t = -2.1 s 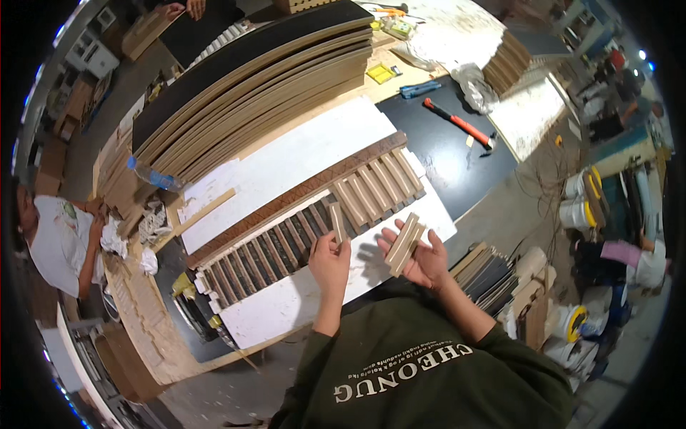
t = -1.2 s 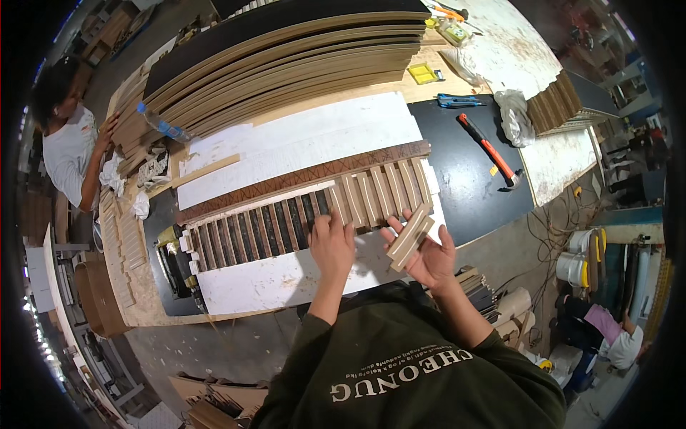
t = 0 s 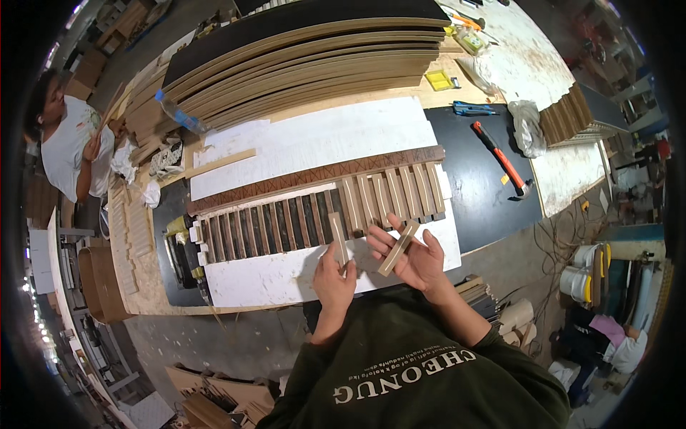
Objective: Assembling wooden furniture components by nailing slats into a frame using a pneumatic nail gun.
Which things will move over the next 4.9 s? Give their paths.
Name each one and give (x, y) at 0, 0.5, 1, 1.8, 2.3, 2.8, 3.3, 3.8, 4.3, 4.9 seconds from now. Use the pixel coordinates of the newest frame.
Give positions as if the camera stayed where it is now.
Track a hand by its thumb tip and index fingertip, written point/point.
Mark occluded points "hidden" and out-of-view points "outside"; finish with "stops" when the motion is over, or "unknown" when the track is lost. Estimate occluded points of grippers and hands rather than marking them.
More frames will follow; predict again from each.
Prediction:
short wooden slat: (339, 238) (343, 231) (339, 207) stops
short wooden slat: (398, 249) (400, 245) (396, 237) (326, 243) (328, 225) (325, 210) stops
short wooden slat: hidden hidden hidden hidden hidden hidden (153, 236) (151, 244) (151, 261) (182, 265)
short wooden slat: hidden hidden hidden hidden hidden hidden (156, 242) (157, 249) (157, 266) (193, 274)
short wooden slat: hidden hidden hidden hidden hidden hidden (158, 248) (163, 255) (167, 272) (207, 285)
left hand: (351, 263)/(335, 245) (355, 257)/(339, 237) (361, 252)/(344, 221) (338, 265)/(320, 248) (344, 252)/(325, 229) (310, 223)/(296, 206) (149, 249)/(134, 240) (162, 262)/(141, 243) (166, 283)/(147, 262) (193, 289)/(185, 271)
right hand: (429, 229)/(388, 217) (431, 226)/(392, 213) (422, 222)/(384, 207) (424, 229)/(388, 213) (425, 230)/(388, 215) (380, 228)/(342, 215) (165, 271)/(167, 262) (165, 272)/(172, 266) (161, 256)/(157, 256) (205, 253)/(189, 254)

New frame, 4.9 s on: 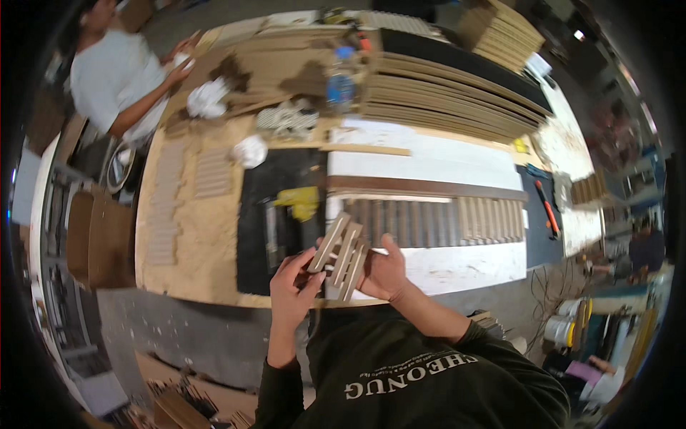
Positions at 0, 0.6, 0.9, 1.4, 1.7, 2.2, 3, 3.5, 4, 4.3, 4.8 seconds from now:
short wooden slat: (329, 242) (441, 237) (444, 239) (442, 228) (449, 217) stops
short wooden slat: (345, 254) (486, 275) (488, 273) (495, 267) (494, 258) (488, 260) (437, 238) (439, 217) stops
short wooden slat: (354, 270) (485, 287) (487, 285) (493, 280) (493, 270) (490, 274) (492, 272) (493, 271) (447, 237) (426, 239) (423, 216)
left hand: (320, 275)/(313, 252) (433, 257)/(428, 246) (440, 260)/(434, 247) (441, 251)/(433, 239) (449, 246)/(439, 226) (466, 281)/(465, 264) (429, 257)/(423, 245) (431, 236)/(424, 225) (438, 261)/(431, 248) (417, 255)/(410, 244) (419, 238)/(411, 225)
right hand: (388, 230)/(333, 231) (506, 268)/(478, 258) (508, 263)/(481, 254) (514, 259)/(485, 249) (513, 251)/(484, 240) (506, 254)/(480, 244) unknown

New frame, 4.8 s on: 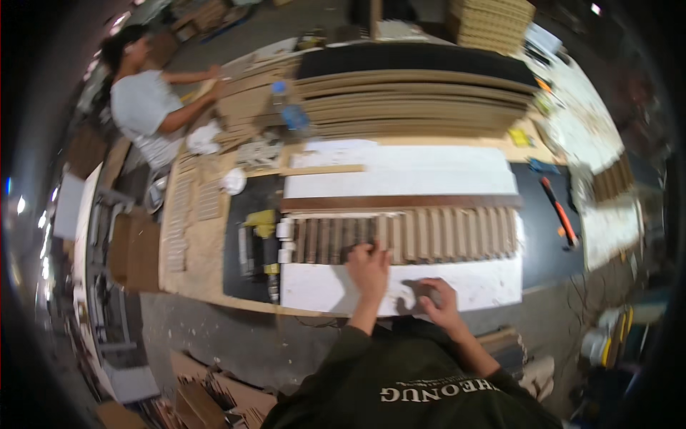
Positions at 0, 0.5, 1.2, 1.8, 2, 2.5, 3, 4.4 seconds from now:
bunch of five wooden slats: hidden (210, 207) (222, 214) (219, 222) (227, 224) (274, 252) (415, 271) (469, 280)
short wooden slat: hidden (214, 192) (214, 192) (214, 192) (214, 192) (229, 203) (333, 303) (357, 284)
short wooden slat: hidden (214, 187) (214, 187) (214, 187) (214, 187) (224, 196) (331, 293) (324, 287)
short wooden slat: hidden (213, 181) (213, 181) (213, 181) (213, 181) (221, 191) (327, 284) (328, 279)
left hand: (389, 255)/(379, 241) (220, 226)/(208, 219) (228, 233)/(208, 204) (225, 243)/(209, 215) (227, 244)/(212, 210) (220, 212)/(219, 196) (317, 311)/(318, 283) (352, 306)/(347, 298)
right hand: (424, 299)/(424, 282) (326, 274)/(326, 255) (247, 265)/(247, 246) (241, 218)/(229, 227) (254, 206)/(230, 216) (320, 232)/(277, 232) (474, 261)/(418, 242) (511, 261)/(468, 251)

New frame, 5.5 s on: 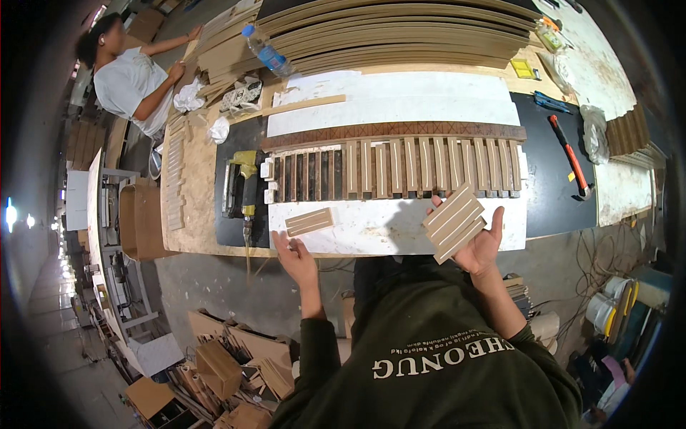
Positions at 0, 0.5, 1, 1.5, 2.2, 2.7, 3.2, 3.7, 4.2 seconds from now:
bunch of five wooden slats: (453, 223) (446, 225) (451, 226) (449, 230) (443, 227) (436, 232) (432, 228) (428, 225) (420, 225)
short wooden slat: (310, 227) (336, 226) (339, 202) (340, 190) (336, 169) stops
short wooden slat: (308, 218) (308, 218) (308, 218) (308, 218) (315, 225) (324, 204) (324, 172) hidden hidden
left hand: (300, 239)/(276, 230) (325, 248)/(321, 236) (339, 226)/(331, 215) (339, 211)/(334, 202) (303, 243)/(299, 228) (325, 227)/(320, 213) (329, 198)/(322, 186) (389, 231)/(391, 216) (389, 227)/(386, 210)
right hand: (504, 205)/(453, 192) (499, 204)/(446, 191) (502, 209)/(449, 195) (502, 215)/(448, 200) (494, 208)/(439, 196) (488, 211)/(430, 200) unknown

